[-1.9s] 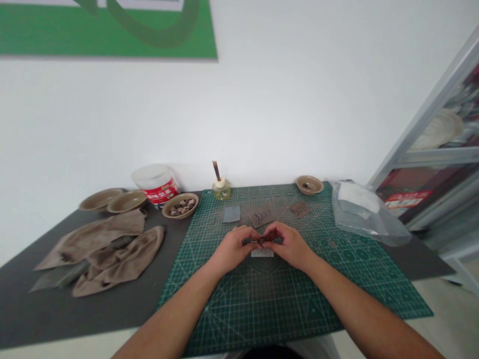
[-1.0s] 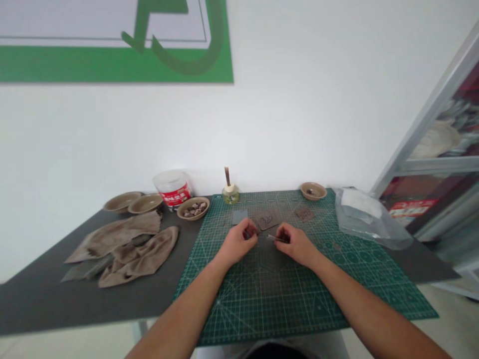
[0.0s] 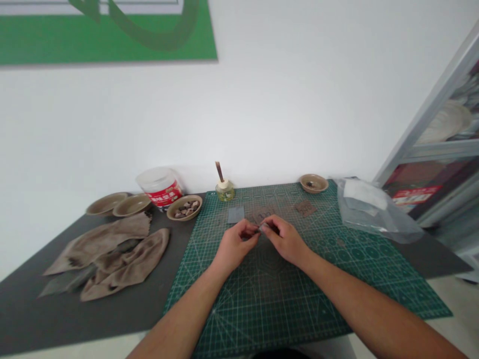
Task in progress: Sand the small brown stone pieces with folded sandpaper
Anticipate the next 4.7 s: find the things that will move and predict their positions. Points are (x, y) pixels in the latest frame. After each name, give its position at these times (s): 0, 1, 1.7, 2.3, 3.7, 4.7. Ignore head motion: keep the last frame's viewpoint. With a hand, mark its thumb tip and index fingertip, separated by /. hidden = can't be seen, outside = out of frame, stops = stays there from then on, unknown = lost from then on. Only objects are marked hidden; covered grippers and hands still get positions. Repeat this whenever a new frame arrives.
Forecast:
gray folded sandpaper piece: (264, 228) (271, 238) (270, 237) (272, 238) (267, 235) (274, 222)
right hand: (265, 229)/(262, 228) (265, 229)/(265, 232) (265, 231)/(263, 231) (266, 231)/(263, 230) (265, 235)/(262, 233) (269, 225)/(273, 217)

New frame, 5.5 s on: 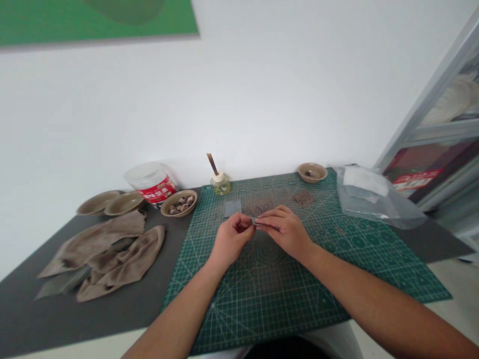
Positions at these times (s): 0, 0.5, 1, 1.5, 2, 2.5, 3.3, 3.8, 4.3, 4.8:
gray folded sandpaper piece: (258, 223) (258, 221) (259, 221) (261, 215) (257, 218) (257, 224) (260, 220) (262, 221) (259, 254) (261, 254)
small brown stone piece: (252, 223) (253, 222) (253, 220) (246, 216) (253, 222) (252, 224) (254, 221) (248, 220) (256, 225) (270, 221)
left hand: (257, 228)/(253, 227) (255, 226)/(251, 228) (255, 224)/(251, 225) (248, 219)/(242, 213) (256, 229)/(253, 230) (255, 227)/(252, 231) (257, 226)/(249, 227) (252, 224)/(243, 226) (255, 231)/(253, 229) (256, 258)/(259, 247)
right hand: (261, 227)/(254, 221) (264, 229)/(250, 218) (265, 227)/(254, 215) (269, 219)/(261, 213) (264, 226)/(254, 216) (263, 231)/(250, 220) (267, 228)/(254, 214) (266, 227)/(256, 218) (262, 231)/(258, 222) (273, 227)/(272, 224)

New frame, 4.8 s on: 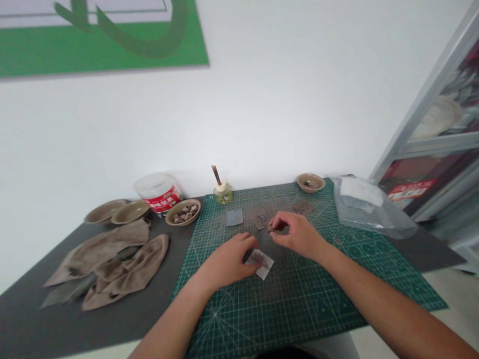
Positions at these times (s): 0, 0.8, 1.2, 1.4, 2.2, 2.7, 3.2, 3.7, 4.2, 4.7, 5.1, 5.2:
small brown stone piece: (270, 230) (263, 258) (262, 259) (260, 259) (261, 259) (259, 257) (261, 256) (263, 255) (263, 256) (262, 254) (267, 257) (261, 255)
right hand: (273, 237)/(272, 234) (263, 267)/(265, 266) (261, 266)/(264, 267) (261, 266)/(264, 267) (262, 264)/(264, 265) (261, 264)/(263, 266) (262, 264)/(263, 267) (264, 262)/(266, 265) (262, 265)/(263, 267) (264, 261)/(265, 264) stops

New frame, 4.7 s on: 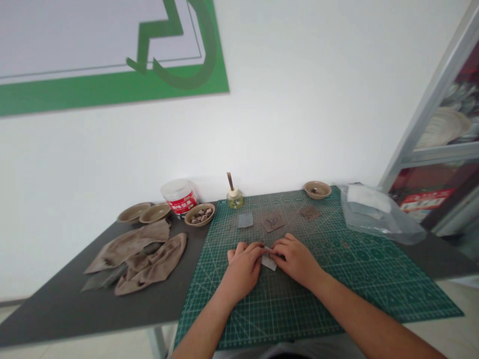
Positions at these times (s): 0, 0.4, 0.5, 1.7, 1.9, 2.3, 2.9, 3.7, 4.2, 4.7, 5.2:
gray folded sandpaper piece: (268, 261) (269, 262) (268, 260) (269, 262) (265, 260) (265, 259) (264, 258) (268, 236) (270, 229) stops
small brown stone piece: (271, 252) (276, 256) (271, 253) (276, 257) (271, 259) (270, 254) (248, 228) (258, 229) (260, 228) (265, 225) (266, 231)
left hand: (259, 259)/(271, 253) (260, 259)/(270, 252) (261, 258)/(270, 253) (260, 258)/(271, 252) (259, 259)/(271, 252) (263, 263)/(269, 253) (248, 232)/(249, 230) (257, 232)/(258, 230) (261, 232)/(262, 229) (265, 229)/(271, 225) (269, 235)/(269, 231)
right hand: (273, 259)/(274, 261) (274, 257)/(276, 261) (274, 258)/(275, 261) (274, 261)/(276, 265) (272, 261)/(275, 265) (270, 259)/(270, 257) (269, 266)/(269, 256) (271, 236)/(273, 231) (274, 235)/(275, 234) (270, 229)/(271, 229) (270, 230)/(269, 230)

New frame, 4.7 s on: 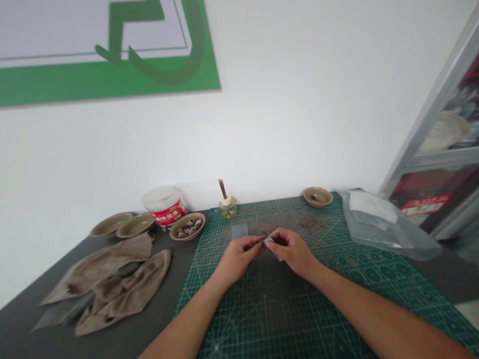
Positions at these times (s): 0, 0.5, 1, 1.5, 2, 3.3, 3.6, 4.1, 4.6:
gray folded sandpaper piece: (270, 243) (271, 247) (272, 247) (273, 252) (275, 255) (276, 254) (276, 254) (275, 254) (276, 245)
small brown stone piece: (262, 241) (264, 248) (266, 250) stops
left hand: (263, 246)/(269, 241) (267, 254)/(267, 248) (268, 256)/(267, 252) (269, 258)/(266, 257) (269, 259)/(267, 258) (269, 260)/(265, 257) stops

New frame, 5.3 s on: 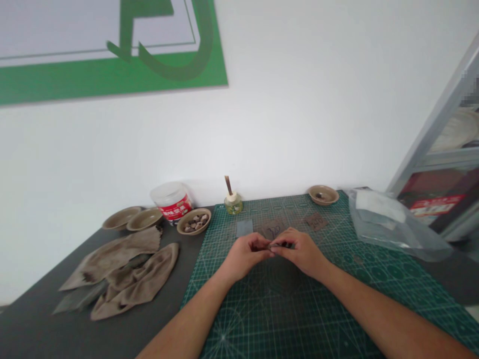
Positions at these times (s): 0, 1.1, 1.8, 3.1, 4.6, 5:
gray folded sandpaper piece: (276, 247) (275, 248) (279, 237) (268, 240) (275, 242) (278, 236)
small brown stone piece: (269, 248) (269, 249) (266, 241) (262, 239) (265, 236) (264, 234)
left hand: (273, 255)/(270, 250) (272, 255)/(268, 252) (269, 245)/(266, 243) (267, 243)/(263, 245) (267, 241)/(261, 242) (266, 239)/(263, 232)
right hand: (273, 249)/(270, 249) (274, 251)/(271, 252) (274, 247)/(277, 234) (277, 246)/(265, 238) (280, 244)/(269, 231) (284, 237)/(274, 225)

